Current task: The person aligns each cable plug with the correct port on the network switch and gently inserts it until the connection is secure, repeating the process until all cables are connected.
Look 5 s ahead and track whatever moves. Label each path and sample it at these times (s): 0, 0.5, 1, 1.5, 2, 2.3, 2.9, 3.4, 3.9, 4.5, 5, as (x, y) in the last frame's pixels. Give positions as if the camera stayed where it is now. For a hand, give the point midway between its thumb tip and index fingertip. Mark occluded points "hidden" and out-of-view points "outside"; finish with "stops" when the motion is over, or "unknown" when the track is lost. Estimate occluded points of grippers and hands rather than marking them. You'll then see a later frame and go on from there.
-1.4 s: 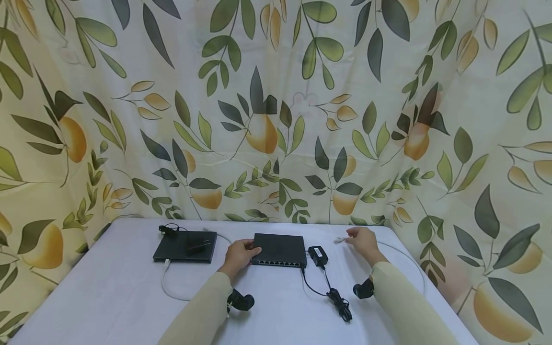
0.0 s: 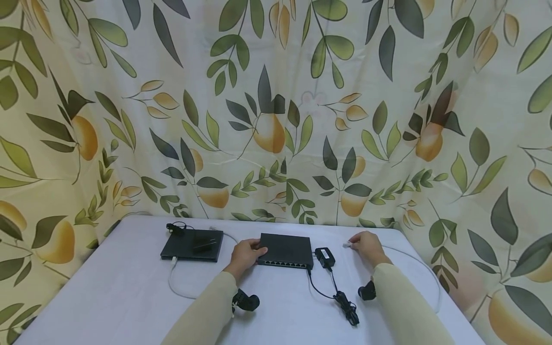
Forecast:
white ethernet cable: (411, 256) (417, 261) (422, 272) (429, 287) (356, 265) (408, 305) (389, 317) (373, 318) (353, 317) (329, 316) (307, 314)
right hand: (361, 245) (362, 248) (366, 255) (368, 261) (368, 267) (368, 272) (371, 280) (362, 282) (343, 282) (322, 286) (309, 285)

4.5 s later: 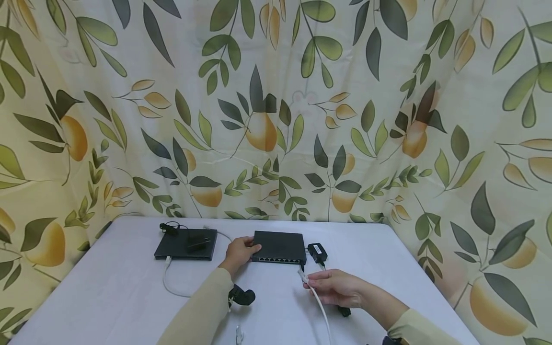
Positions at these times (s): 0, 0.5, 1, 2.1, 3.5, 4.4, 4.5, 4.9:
white ethernet cable: (322, 308) (301, 307) (288, 308) (275, 305) stops
right hand: (314, 280) (302, 279) (291, 276) (286, 272) (286, 266) stops

